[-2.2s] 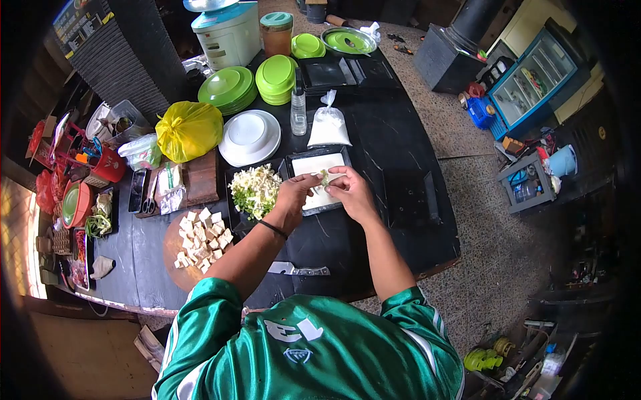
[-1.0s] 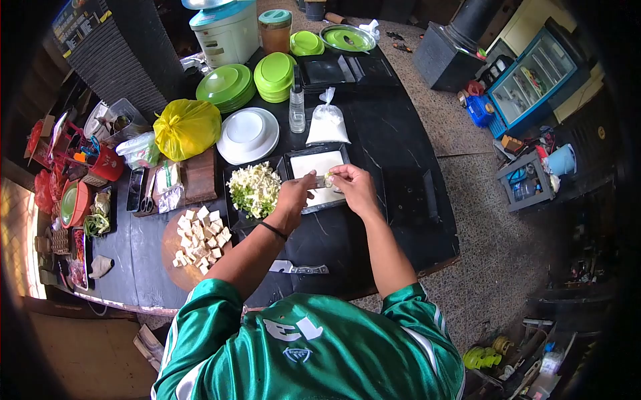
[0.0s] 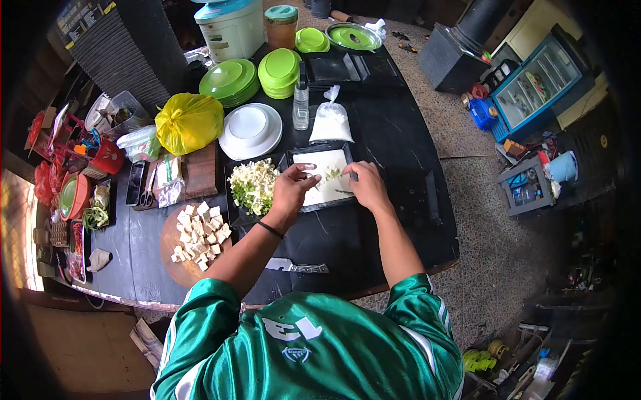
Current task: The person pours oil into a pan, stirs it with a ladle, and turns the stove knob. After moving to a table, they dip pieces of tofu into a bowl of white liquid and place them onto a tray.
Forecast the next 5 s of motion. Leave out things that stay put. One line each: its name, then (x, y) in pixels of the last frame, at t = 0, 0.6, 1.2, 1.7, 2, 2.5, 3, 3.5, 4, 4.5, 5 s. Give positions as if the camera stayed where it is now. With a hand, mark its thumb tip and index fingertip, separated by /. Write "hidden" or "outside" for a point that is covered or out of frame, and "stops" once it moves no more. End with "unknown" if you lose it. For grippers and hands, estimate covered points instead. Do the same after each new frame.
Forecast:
tofu piece with chopped vegetables: (333, 174) (333, 174) (333, 174) (333, 174) (333, 174) (327, 177) (326, 178) (322, 181) (312, 190) (307, 190) (307, 185)
metal spoon: (343, 191) (354, 195) (355, 186) (357, 183) (360, 181) (341, 185) (337, 185) (330, 185) (329, 195) (327, 197) (334, 191)
left hand: (318, 177)/(315, 167) (318, 174)/(313, 158) (308, 186)/(301, 169) (309, 198)/(305, 183) (305, 206)/(301, 191) (296, 208)/(293, 193) (298, 209)/(295, 196) (300, 210)/(298, 202) (297, 206)/(293, 196) (298, 198)/(295, 180) (299, 190)/(295, 183)
right hand: (347, 177)/(347, 173) (355, 195)/(357, 189) (369, 182)/(367, 182) (368, 180)/(367, 180) (373, 183)/(374, 180) (357, 192)/(359, 184) (355, 187)/(357, 183) (353, 189)/(353, 183) (341, 196)/(341, 192) stops

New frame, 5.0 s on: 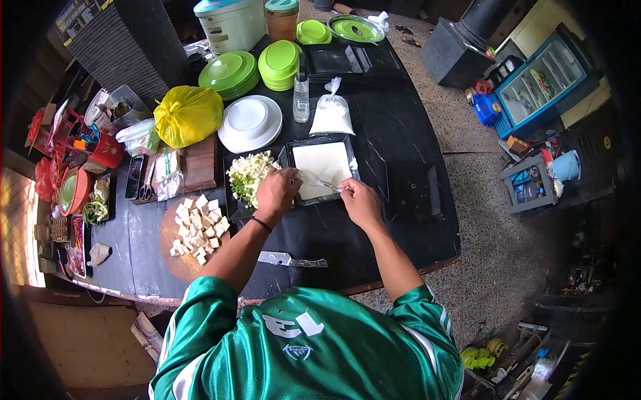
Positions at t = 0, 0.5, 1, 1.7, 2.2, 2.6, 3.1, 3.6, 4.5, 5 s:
tofu piece with chopped vegetables: (306, 178) (299, 176) hidden hidden hidden hidden hidden hidden (311, 166) (315, 159)
metal spoon: (329, 185) (321, 177) (333, 171) (324, 184) (329, 189) (329, 186) (334, 171) (343, 173) (343, 175) (376, 188)
left hand: (298, 183)/(294, 176) (291, 183)/(291, 175) (296, 184)/(295, 174) (295, 180)/(292, 180) (303, 188)/(299, 174) (301, 186)/(299, 176) (304, 190)/(300, 175) (304, 188)/(302, 180) (309, 171)/(304, 165) (313, 162)/(314, 159)
right hand: (344, 190)/(342, 186) (342, 185)/(341, 180) (351, 182)/(352, 175) (337, 191)/(340, 189) (343, 193)/(343, 192) (342, 193)/(342, 191) (349, 186)/(350, 182) (358, 184)/(360, 183) (336, 177)/(336, 161) (322, 164)/(316, 157)

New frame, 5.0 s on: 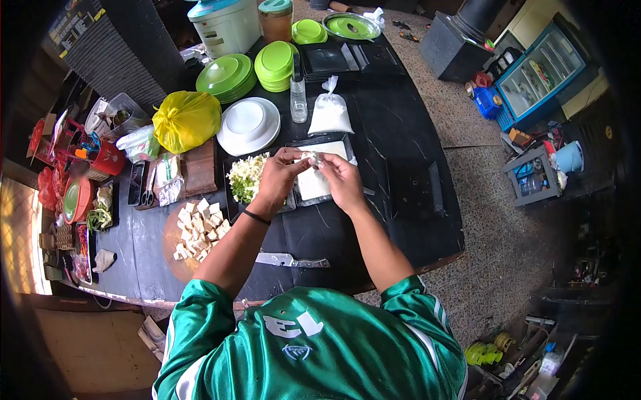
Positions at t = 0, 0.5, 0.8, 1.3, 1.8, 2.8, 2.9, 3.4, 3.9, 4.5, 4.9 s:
tofu piece with chopped vegetables: (312, 159) (316, 159) (316, 157) (315, 159) (322, 166) (430, 167) (425, 176) stops
left hand: (311, 162)/(312, 160) (316, 161)/(314, 159) (315, 159)/(315, 157) (312, 159)/(311, 159) (316, 171)/(316, 160) (313, 187)/(311, 175) stops
right hand: (320, 164)/(314, 157) (322, 165)/(323, 160) (319, 163)/(320, 159) (320, 159)/(312, 161) (321, 160)/(319, 166) (431, 170)/(431, 164) (427, 179)/(427, 172) (432, 179)/(433, 175) (428, 180)/(433, 178) (426, 178)/(433, 174) (425, 177)/(429, 174)

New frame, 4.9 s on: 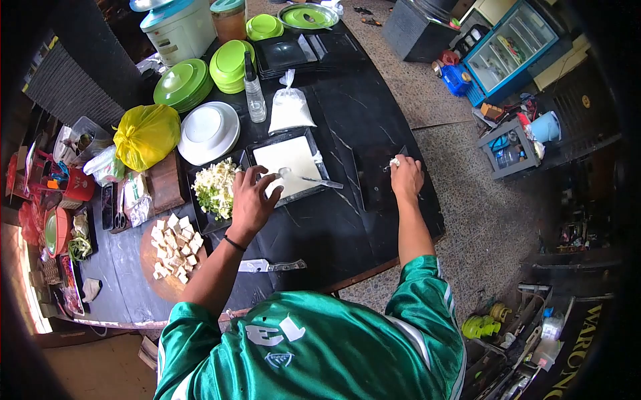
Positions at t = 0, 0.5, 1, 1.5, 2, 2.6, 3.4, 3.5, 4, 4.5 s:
plain tofu cube: hidden hidden hidden hidden hidden hidden hidden hidden (237, 240) (273, 158)
left hand: (279, 190)/(276, 177) (277, 184)/(275, 172) (272, 196)/(266, 181) (214, 261)/(206, 250) (201, 277)/(194, 266) (186, 275)/(177, 266) (166, 287)/(154, 282) (168, 288)/(156, 282) (178, 279)/(167, 271) (182, 276)/(171, 266)
right hand: (395, 163)/(399, 160) (397, 159)/(399, 155) (365, 161)/(367, 152) (301, 190)/(306, 165) (268, 246)/(267, 229) (249, 258)/(249, 246) (177, 266)/(169, 258) (175, 268)/(167, 260) (236, 243)/(239, 235) (270, 160)/(269, 150)

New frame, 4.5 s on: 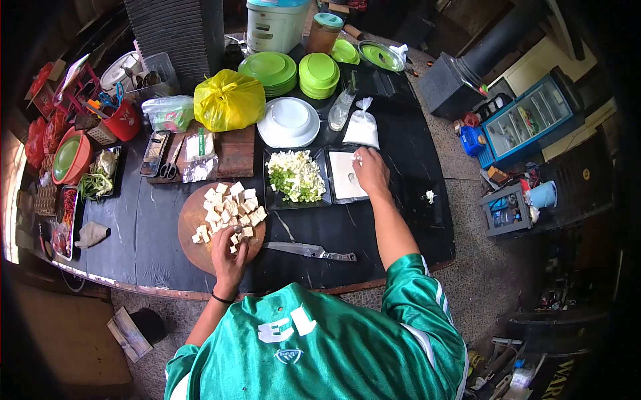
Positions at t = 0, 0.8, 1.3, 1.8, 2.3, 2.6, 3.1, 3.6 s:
plain tofu cube: (358, 161) (341, 168) stops
left hand: (243, 242)/(237, 229) (236, 247)/(228, 233) (233, 251)/(225, 236) (234, 249)/(227, 234) (234, 251)/(227, 236) (234, 251)/(227, 237) (232, 252)/(225, 239) (229, 253)/(221, 240)
right hand: (356, 162)/(357, 154) (312, 196)/(311, 189) (295, 191)/(296, 177) (304, 173)/(306, 171) (307, 177)/(305, 171) (285, 194)/(277, 184) (290, 170)/(290, 168) (276, 185)/(274, 182)

